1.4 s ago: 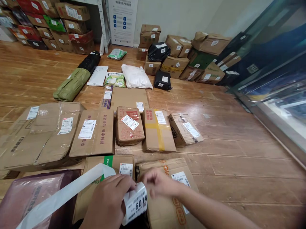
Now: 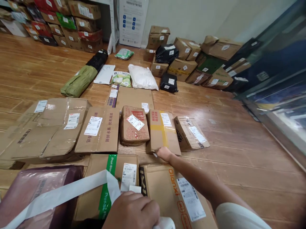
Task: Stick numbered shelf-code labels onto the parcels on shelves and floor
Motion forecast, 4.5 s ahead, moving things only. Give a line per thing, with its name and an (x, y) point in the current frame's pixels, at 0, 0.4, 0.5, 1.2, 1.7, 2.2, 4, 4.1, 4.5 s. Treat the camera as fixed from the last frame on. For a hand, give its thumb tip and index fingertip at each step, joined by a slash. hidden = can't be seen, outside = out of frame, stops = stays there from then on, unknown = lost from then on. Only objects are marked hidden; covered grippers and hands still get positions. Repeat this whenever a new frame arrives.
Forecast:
strip of numbered labels: (113, 190) (107, 192) (106, 194) (144, 197) (140, 193) (137, 217) (95, 195) (79, 208) outside
white label 6018: hidden hidden hidden hidden hidden hidden (96, 197) (94, 196) (85, 194)
left hand: (151, 212)/(150, 224) (147, 214)/(148, 228) (148, 217)/outside (137, 171)/(141, 172) (138, 166)/(137, 171) (145, 179)/(136, 189) (91, 182)/(92, 181) (76, 201)/(75, 198) outside
right hand: (158, 153)/(158, 155) (153, 151)/(151, 150) (153, 150)/(150, 148) (148, 175)/(146, 166) (145, 167)/(144, 161) (145, 184)/(142, 182) (97, 169)/(102, 168) (92, 162)/(94, 162) (83, 154)/(85, 157)

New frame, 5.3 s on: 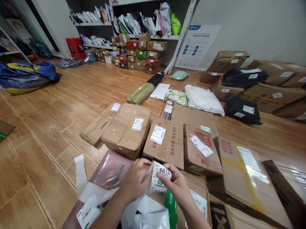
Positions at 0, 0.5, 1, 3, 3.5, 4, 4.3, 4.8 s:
strip of numbered labels: (158, 184) (222, 184) hidden (59, 124) (61, 118) (73, 128) (75, 129) (60, 150)
white label 6017: (163, 170) (222, 150) hidden (107, 141) stops
white label 6018: (160, 183) (221, 178) hidden hidden (70, 115) (79, 123) (80, 124) (88, 138)
white label 6019: hidden (232, 205) hidden hidden (63, 118) (74, 129) (76, 131) hidden
left hand: (153, 173)/(156, 170) (207, 151)/(204, 155) unknown
right hand: (157, 175)/(159, 172) (225, 153)/(208, 152) unknown

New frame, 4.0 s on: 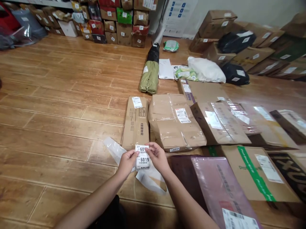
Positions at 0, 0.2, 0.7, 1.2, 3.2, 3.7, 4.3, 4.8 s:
strip of numbered labels: (143, 161) (141, 159) (127, 194) (135, 173) hidden hidden hidden outside
white label 6018: (142, 149) (140, 149) (138, 156) hidden hidden hidden hidden hidden
white label 6019: (143, 160) (141, 160) hidden hidden hidden outside hidden hidden
left hand: (140, 151)/(142, 153) (138, 151)/(139, 154) (122, 199)/(120, 197) (132, 178)/(130, 180) unknown
right hand: (145, 148)/(146, 146) (143, 150)/(144, 149) (139, 156)/(140, 159) unknown

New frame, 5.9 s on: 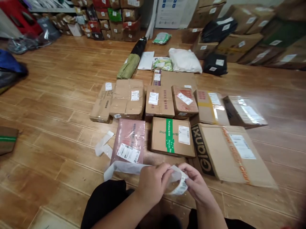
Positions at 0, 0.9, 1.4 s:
strip of numbered labels: (176, 178) (162, 181) (167, 179)
left hand: (173, 170)/(173, 173) (160, 169)/(162, 175) (155, 161)/(166, 168)
right hand: (183, 175)/(177, 171) (168, 170)/(169, 166) (174, 169)/(175, 168)

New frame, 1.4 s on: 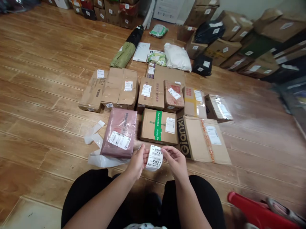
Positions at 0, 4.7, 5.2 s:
strip of numbered labels: (154, 158) hidden outside

